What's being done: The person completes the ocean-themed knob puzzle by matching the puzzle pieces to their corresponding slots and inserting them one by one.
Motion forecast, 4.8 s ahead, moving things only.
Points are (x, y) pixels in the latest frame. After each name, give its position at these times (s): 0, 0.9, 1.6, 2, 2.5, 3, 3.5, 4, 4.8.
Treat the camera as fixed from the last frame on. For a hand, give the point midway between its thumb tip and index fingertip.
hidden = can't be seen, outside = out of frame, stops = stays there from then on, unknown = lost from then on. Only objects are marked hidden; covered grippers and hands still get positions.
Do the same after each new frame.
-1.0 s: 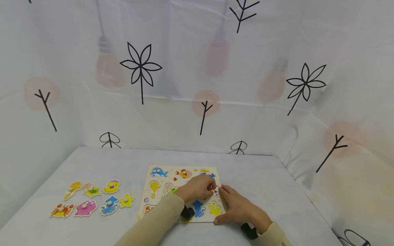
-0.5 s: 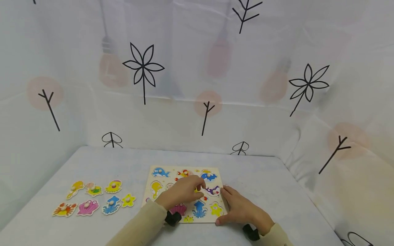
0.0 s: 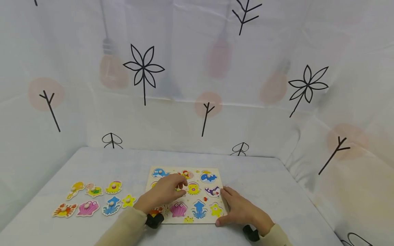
yellow octopus puzzle piece: (113, 187) (113, 187) (113, 187) (116, 187) (116, 187) (120, 186) (138, 186) (161, 186) (185, 189)
left hand: (192, 191) (154, 184) (127, 184) (122, 187) (121, 188) (125, 186) (143, 185) (167, 185) (192, 188)

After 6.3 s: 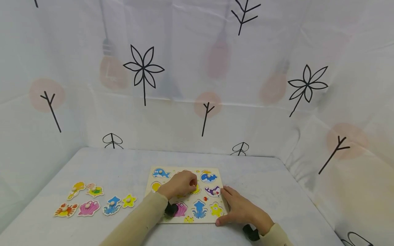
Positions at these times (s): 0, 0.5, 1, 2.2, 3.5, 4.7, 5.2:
green turtle puzzle piece: (95, 191) (95, 191) (95, 191) (95, 191) (97, 191) (108, 189) (122, 189)
left hand: (202, 189) (195, 190) (178, 190) (135, 188) (102, 191) (111, 189) (126, 190)

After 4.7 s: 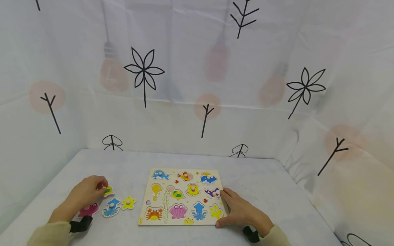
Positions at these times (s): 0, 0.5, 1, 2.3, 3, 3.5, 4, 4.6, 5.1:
green turtle puzzle piece: (107, 191) (121, 191) (138, 190) (177, 194) stops
left hand: (111, 191) (126, 191) (143, 190) (180, 193) (182, 194) (182, 194) (174, 193) (144, 191) (117, 190)

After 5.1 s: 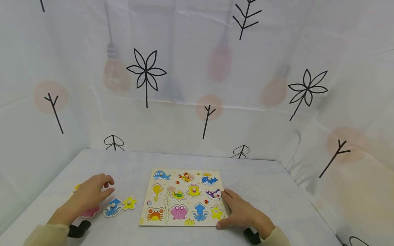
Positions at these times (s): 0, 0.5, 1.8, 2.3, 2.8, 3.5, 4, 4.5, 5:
yellow-orange seahorse puzzle piece: (76, 189) (76, 189) (80, 189) (81, 187) (99, 186) (126, 185) (142, 186) (153, 190) (157, 190)
left hand: (118, 191) (96, 190) (83, 192) (85, 190) (102, 188) (130, 189) (146, 189) (157, 192) (161, 193)

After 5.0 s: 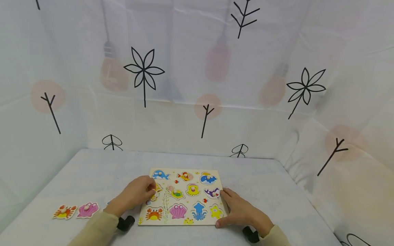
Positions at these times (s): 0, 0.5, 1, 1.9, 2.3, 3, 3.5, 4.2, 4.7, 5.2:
yellow starfish puzzle piece: (128, 202) (128, 202) (128, 202) (128, 202) (128, 202) (130, 197) (130, 197) (148, 194) (174, 197) (195, 201)
left hand: (160, 193) (162, 193) (161, 192) (139, 191) (135, 193) (134, 198) (134, 198) (152, 194) (179, 199) (201, 203)

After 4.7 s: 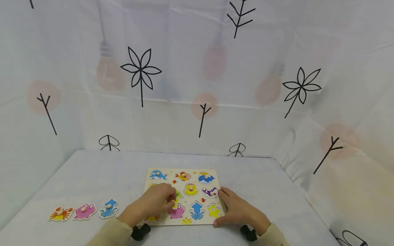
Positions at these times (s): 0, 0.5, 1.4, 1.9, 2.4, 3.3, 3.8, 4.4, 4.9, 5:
yellow starfish puzzle piece: (175, 202) (197, 204) (214, 212) (214, 211) (214, 211) (215, 211) (212, 209) stops
left hand: (180, 203) (203, 207) (218, 211) (218, 210) (218, 210) (220, 211) (209, 210) (181, 207) (164, 204) (160, 204)

